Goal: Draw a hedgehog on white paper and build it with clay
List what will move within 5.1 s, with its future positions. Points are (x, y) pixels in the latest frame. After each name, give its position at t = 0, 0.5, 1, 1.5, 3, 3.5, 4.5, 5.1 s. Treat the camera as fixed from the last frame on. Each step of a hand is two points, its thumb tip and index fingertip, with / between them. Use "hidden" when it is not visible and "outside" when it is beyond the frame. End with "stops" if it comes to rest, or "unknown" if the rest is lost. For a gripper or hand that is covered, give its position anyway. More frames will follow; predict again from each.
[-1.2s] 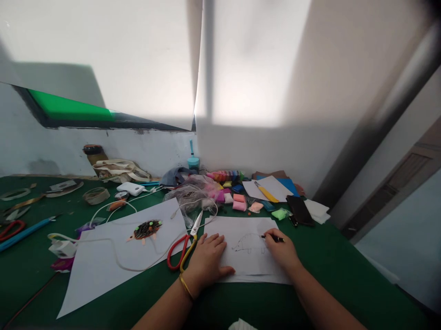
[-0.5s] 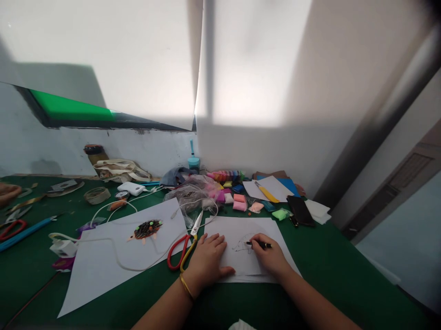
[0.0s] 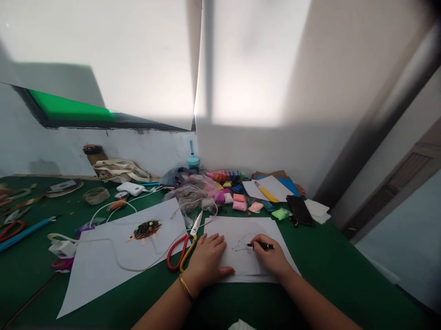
black pen: (262, 246) (262, 247) (262, 247) (261, 243) (265, 246) (263, 241) (267, 245) (271, 242)
right hand: (254, 243)/(251, 246) (255, 245)/(252, 248) (256, 245)/(253, 248) (255, 241)/(252, 243) (260, 244)/(256, 247) (257, 239)/(255, 242) (262, 243)/(258, 246) (264, 239)/(260, 242)

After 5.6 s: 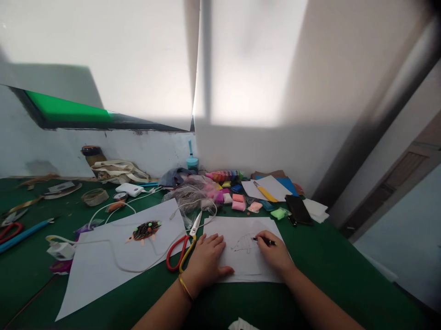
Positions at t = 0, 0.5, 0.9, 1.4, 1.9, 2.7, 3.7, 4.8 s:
black pen: (265, 240) (266, 242) (269, 243) (271, 244) (270, 245) (269, 239) (273, 242) (274, 245)
right hand: (259, 238)/(256, 240) (261, 240)/(257, 243) (263, 242)/(259, 245) (265, 242)/(261, 245) (264, 243)/(261, 248) (263, 238)/(259, 238) (267, 241)/(262, 242) (269, 245)/(264, 247)

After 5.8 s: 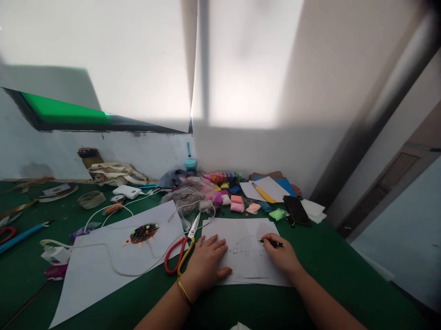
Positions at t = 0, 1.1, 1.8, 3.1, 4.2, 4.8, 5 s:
black pen: (272, 242) (275, 241) (275, 245) (274, 242) (275, 255) (276, 242) (275, 241)
right hand: (266, 241)/(262, 242) (268, 240)/(264, 241) (269, 244)/(264, 246) (268, 240)/(265, 242) (265, 251)/(261, 249) (268, 239)/(267, 242) (267, 239)/(266, 242)

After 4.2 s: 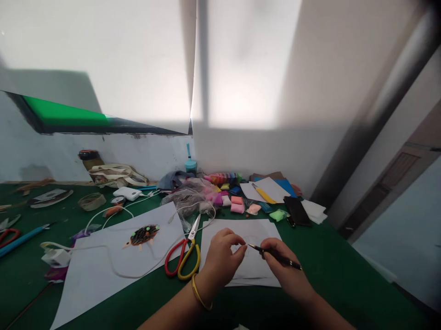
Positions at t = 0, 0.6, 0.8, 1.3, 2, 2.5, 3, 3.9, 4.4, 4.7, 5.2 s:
black pen: (276, 256) (277, 243) (275, 241) (277, 243) (278, 244) (279, 246) (280, 243) (283, 244) stops
left hand: (245, 245)/(246, 245) (231, 268)/(232, 249) stops
right hand: (265, 252)/(262, 250) (269, 240)/(268, 243) (268, 240)/(266, 243) (270, 242)/(268, 244) (271, 244)/(269, 246) (274, 245)/(271, 248) (274, 241)/(271, 244) (277, 244)/(273, 246) stops

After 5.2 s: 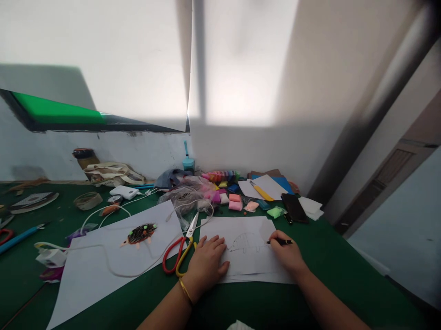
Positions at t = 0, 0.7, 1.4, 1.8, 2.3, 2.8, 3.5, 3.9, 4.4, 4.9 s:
black pen: (280, 241) (279, 241) (289, 227) (304, 230) (306, 223) (292, 217) (273, 237) (275, 252) (254, 259) (258, 264)
black pen cap: (288, 219) (288, 219) (288, 219) (288, 219) (288, 219) (288, 217) (254, 237) (238, 237) (242, 255) (250, 261)
left hand: (228, 264)/(230, 246) (228, 264)/(230, 247) (224, 259)/(229, 246) (223, 257)/(230, 250) (224, 256)/(232, 252) (230, 260)/(237, 255) (258, 239)/(263, 238) (236, 238)/(239, 237) (243, 256)/(241, 256) (252, 268)/(250, 259)
right hand: (275, 241)/(271, 245) (274, 240)/(271, 243) (291, 227)/(285, 224) (304, 233)/(302, 228) (304, 223)/(302, 219) (288, 220)/(287, 211) (262, 247)/(264, 230) (277, 250)/(268, 246) (258, 254)/(247, 252) (264, 263)/(250, 255)

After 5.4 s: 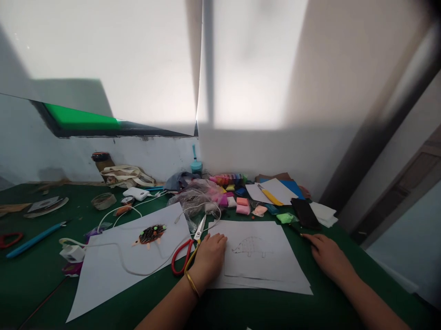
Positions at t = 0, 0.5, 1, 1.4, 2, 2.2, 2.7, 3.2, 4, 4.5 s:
peach clay packet: (260, 211) (260, 211) (260, 214) (259, 216) (259, 220) (251, 230) (257, 211) (260, 212) (264, 213) (264, 213)
left hand: (221, 248)/(229, 240) (222, 229)/(225, 230) (214, 228)/(213, 228) (213, 226)/(213, 228) (234, 236)/(232, 234) (242, 236)/(239, 239) (224, 220)/(219, 207) (209, 215)/(215, 207) (225, 213)/(226, 208) (253, 221)/(250, 224)
right hand: (313, 246)/(303, 236) (281, 230)/(275, 224) (247, 215)/(247, 209) unknown

